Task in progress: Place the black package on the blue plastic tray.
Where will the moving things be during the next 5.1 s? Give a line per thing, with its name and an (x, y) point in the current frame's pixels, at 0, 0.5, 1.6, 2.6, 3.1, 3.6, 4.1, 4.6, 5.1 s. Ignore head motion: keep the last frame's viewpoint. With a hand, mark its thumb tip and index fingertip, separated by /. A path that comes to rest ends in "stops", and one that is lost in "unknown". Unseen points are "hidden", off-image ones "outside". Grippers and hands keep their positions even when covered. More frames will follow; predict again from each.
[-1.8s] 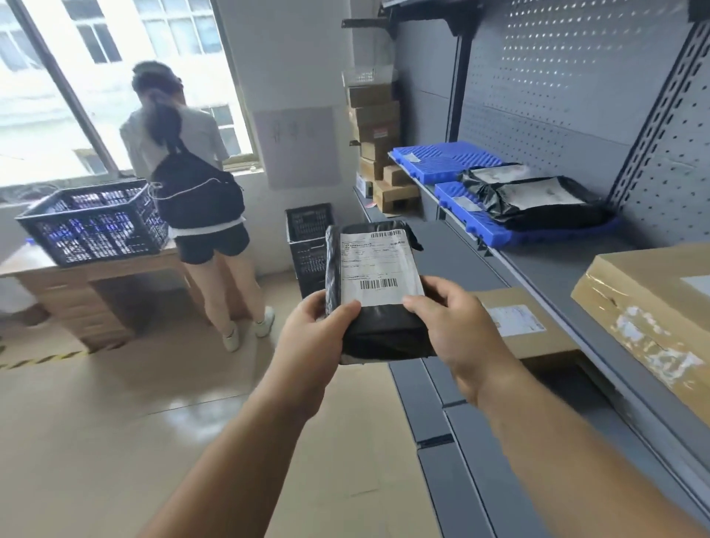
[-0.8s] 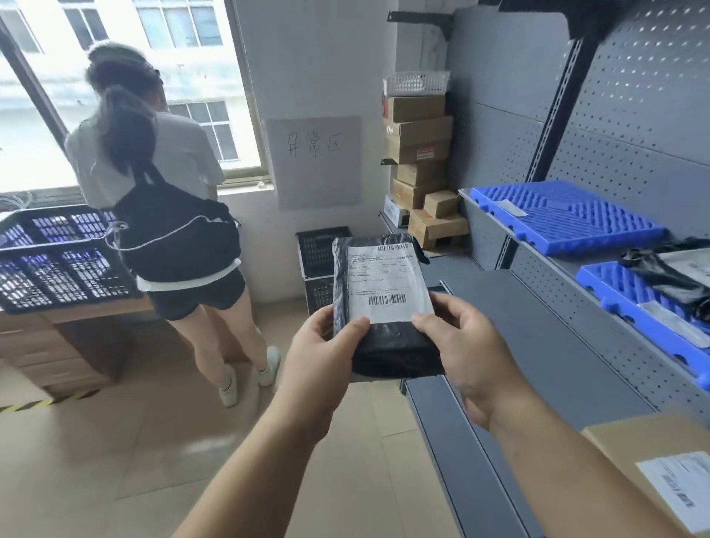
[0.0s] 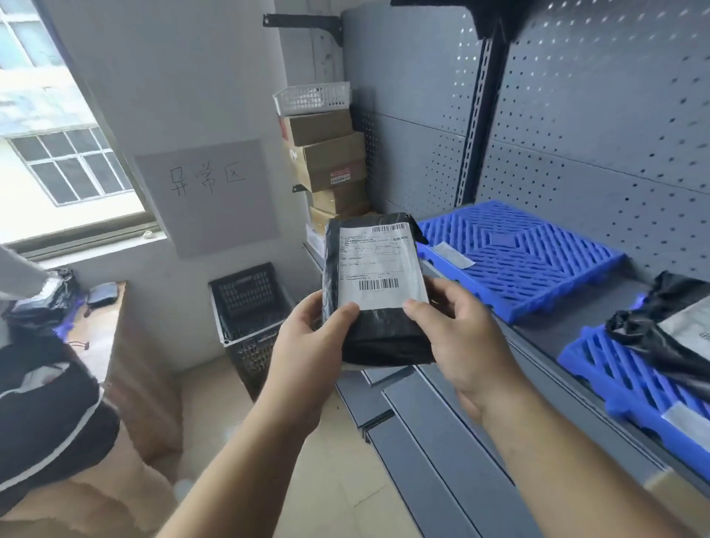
black package with white label: (377, 288) (489, 251) outside outside outside hidden hidden hidden hidden
left hand: (354, 306)/(355, 291) (459, 255)/(470, 247) (703, 271)/outside outside outside unknown
right hand: (405, 300)/(402, 281) (503, 261)/(517, 249) outside outside outside unknown

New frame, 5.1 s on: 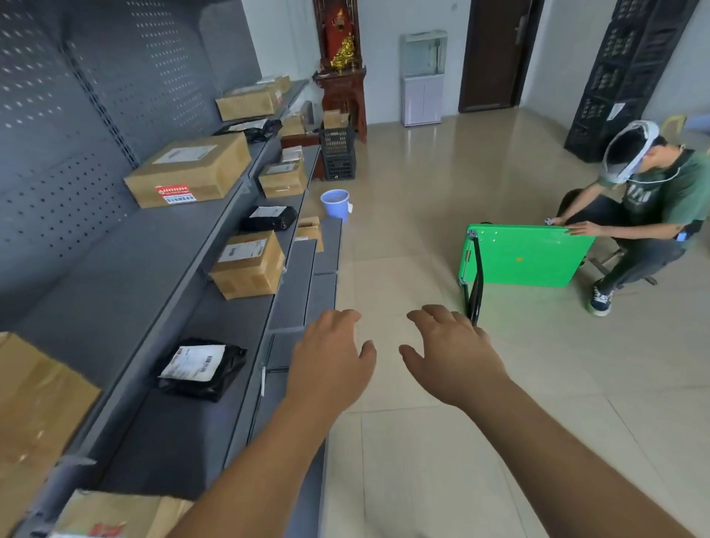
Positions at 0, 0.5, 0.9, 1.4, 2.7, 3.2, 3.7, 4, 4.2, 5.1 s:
black package with white label: (200, 368) (200, 368) (200, 368) (200, 368) (202, 362) (203, 361) (218, 353) (223, 349) (231, 350) outside
left hand: (370, 335)/(358, 311) (338, 277)/(328, 265) (298, 262)/(290, 256) (248, 288)/(236, 289) (200, 369)/(198, 375) (209, 371)/(205, 370) (225, 357)/(218, 363) (232, 353)/(223, 361) (242, 352)/(235, 362) outside
right hand: (402, 343)/(411, 311) (363, 271)/(366, 255) (317, 248)/(320, 237) (261, 272)/(256, 266) (215, 346)/(222, 347) (222, 342)/(220, 346) (235, 330)/(227, 333) (239, 323)/(231, 326) (245, 322)/(237, 323) outside

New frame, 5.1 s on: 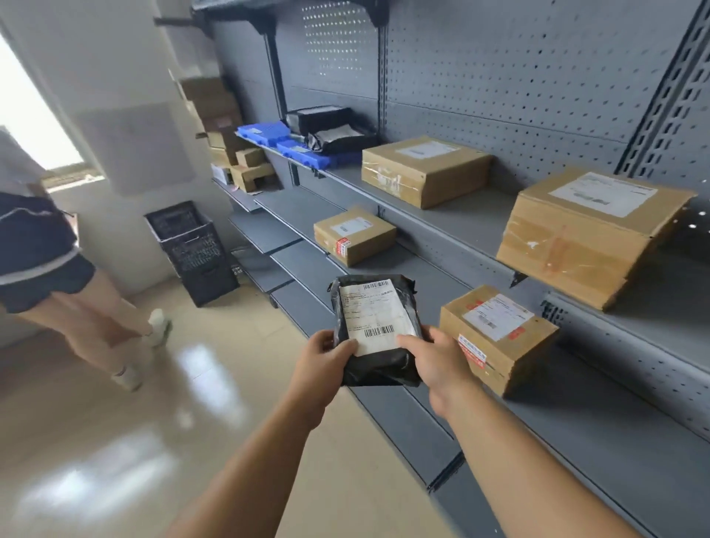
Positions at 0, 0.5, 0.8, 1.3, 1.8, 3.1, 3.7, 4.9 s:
black package with white label: (376, 329) (248, 264) (226, 232) (177, 201) (134, 175) (233, 105) (277, 89) (323, 118)
left hand: (356, 344)/(351, 337) (227, 276)/(227, 273) (211, 242)/(208, 241) (165, 212)/(161, 211) (121, 182)/(118, 181) (221, 111)/(222, 107) (268, 94)/(270, 92) (312, 113)/(316, 101)
right hand: (397, 339)/(394, 330) (269, 267)/(268, 262) (246, 234)/(243, 230) (196, 201)/(192, 199) (150, 173)/(148, 172) (233, 106)/(239, 105) (277, 94)/(280, 89) (330, 114)/(338, 117)

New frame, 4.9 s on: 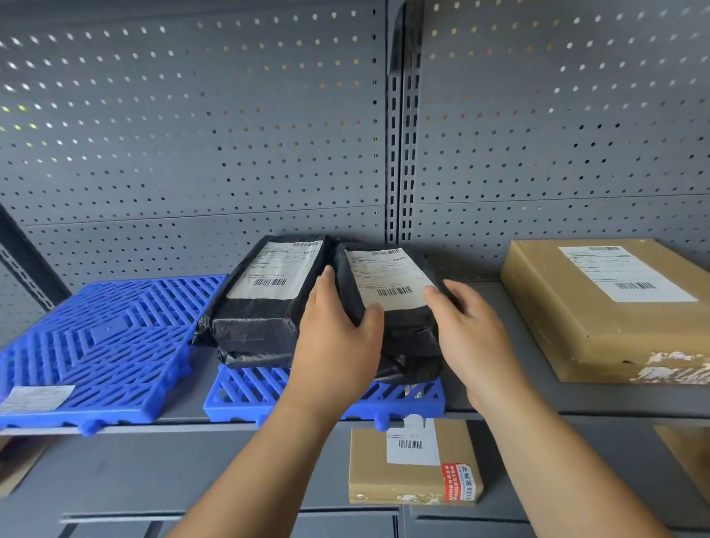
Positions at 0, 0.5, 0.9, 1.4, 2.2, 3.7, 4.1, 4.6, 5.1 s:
left hand: (378, 301)/(330, 261) (389, 304)/(359, 256) (391, 315)/(376, 261) (505, 447)/(503, 367) unknown
right hand: (433, 284)/(430, 279) (437, 283)/(451, 260) (450, 308)/(478, 273) (576, 465)/(625, 418) unknown

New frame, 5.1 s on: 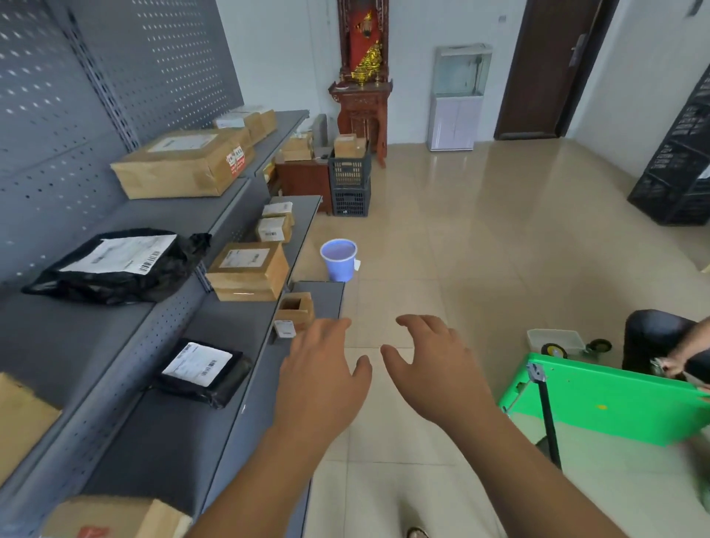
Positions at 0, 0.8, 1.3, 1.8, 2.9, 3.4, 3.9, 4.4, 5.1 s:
small black package with white label: (202, 372) (202, 372) (202, 372) (202, 372) (201, 371) (192, 379) (177, 402) outside hidden
left hand: (365, 351)/(348, 316) (272, 299)/(256, 287) (223, 327)/(202, 324) (209, 348)/(186, 351) (207, 371)/(196, 378) (197, 376)/(182, 393) (203, 384)/(181, 407) (223, 511)/outside unknown
right hand: (385, 343)/(398, 316) (293, 281)/(291, 271) (234, 304)/(233, 297) (232, 322)/(228, 318) (220, 352)/(218, 356) (206, 356)/(202, 359) (203, 368)/(197, 374) (202, 489)/(191, 505) unknown

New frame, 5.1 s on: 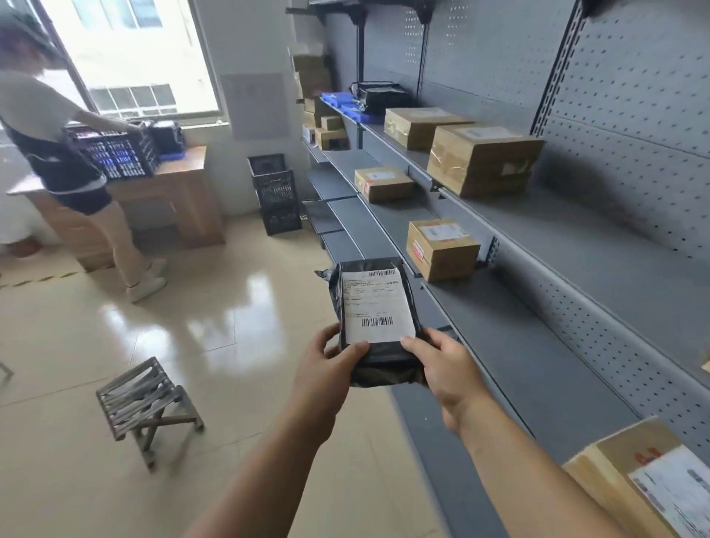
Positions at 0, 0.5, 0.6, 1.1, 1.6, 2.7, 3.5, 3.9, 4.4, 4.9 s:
small black package with white label: (376, 321) (315, 222) (308, 206) (268, 166) (255, 134) (267, 89) (321, 66) (344, 59) (356, 60) (358, 66)
left hand: (364, 344)/(353, 323) (308, 232)/(299, 225) (301, 215)/(292, 208) (261, 173)/(254, 171) (249, 140)/(245, 137) (262, 95)/(262, 93) (316, 71)/(319, 68) (340, 63)/(343, 61) (353, 59)/(354, 64) (355, 61)/(361, 63)
right hand: (404, 340)/(396, 333) (334, 226)/(334, 226) (326, 210)/(326, 210) (283, 170)/(282, 171) (268, 136)/(268, 138) (274, 89)/(275, 94) (323, 67)/(328, 70) (345, 61)/(348, 63) (357, 63)/(358, 69) (359, 63)/(373, 64)

